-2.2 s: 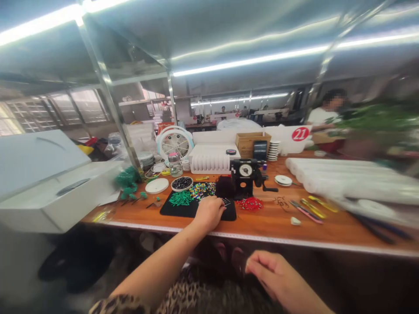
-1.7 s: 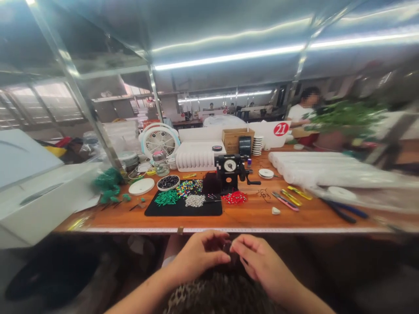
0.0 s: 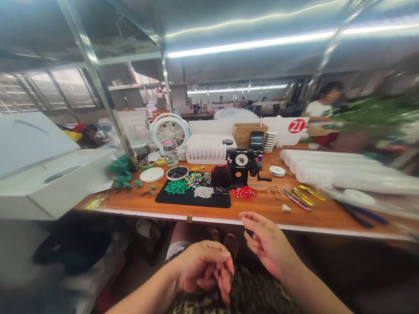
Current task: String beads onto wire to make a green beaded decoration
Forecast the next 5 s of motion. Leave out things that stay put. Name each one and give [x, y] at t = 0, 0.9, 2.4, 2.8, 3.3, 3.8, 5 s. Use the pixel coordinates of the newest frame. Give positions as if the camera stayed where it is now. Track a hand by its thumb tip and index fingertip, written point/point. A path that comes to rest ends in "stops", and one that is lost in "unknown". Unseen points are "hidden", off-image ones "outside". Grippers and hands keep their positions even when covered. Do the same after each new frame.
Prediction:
thin wire with green beads: [248, 233] [231, 246] [230, 219] [231, 215] [227, 218] [230, 215] [231, 218]
left hand: [231, 256]/[232, 270] [236, 263]/[236, 245] [214, 250]/[205, 249] [212, 245]/[216, 249] [227, 224]/[223, 224] [224, 242]/[218, 242] [234, 230]/[230, 226]
right hand: [242, 218]/[242, 219] [227, 234]/[228, 239] [229, 201]/[239, 217] [230, 199]/[240, 214] [225, 202]/[235, 217] stops

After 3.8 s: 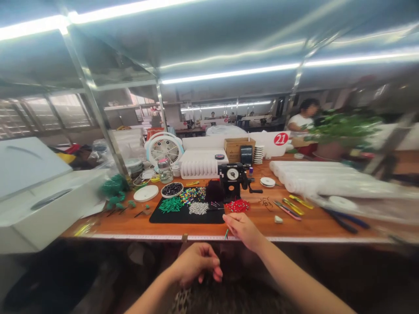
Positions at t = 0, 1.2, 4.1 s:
thin wire with green beads: [227, 232] [228, 235] [216, 242]
left hand: [221, 261]/[216, 262] [231, 247]/[227, 243] [216, 245]/[215, 244]
right hand: [223, 216]/[233, 230] [223, 217]/[233, 230] [229, 208]/[238, 224]

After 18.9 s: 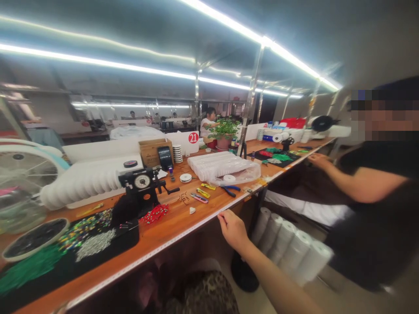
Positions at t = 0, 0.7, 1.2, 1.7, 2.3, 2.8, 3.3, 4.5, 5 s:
pink and yellow thread snips: [199, 198] [199, 198] [199, 198] [199, 198] [199, 198] [199, 198] [185, 205] outside [177, 243]
right hand: [222, 215]/[219, 218] [222, 216]/[219, 218] [216, 260]/[215, 254] outside outside [179, 236]/[177, 237] [192, 207]/[190, 210] outside [183, 220]/[182, 231]

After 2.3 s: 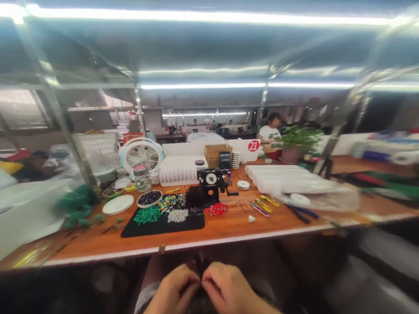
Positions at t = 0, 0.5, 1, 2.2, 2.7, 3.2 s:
pink and yellow thread snips: [259, 209] [259, 209] [247, 202] [202, 280] [245, 231] [271, 203]
right hand: [210, 283]/[206, 289] [241, 228]/[238, 228] [254, 207]/[251, 210] [204, 267]/[203, 295] [245, 215]/[242, 226] [221, 257]/[219, 237]

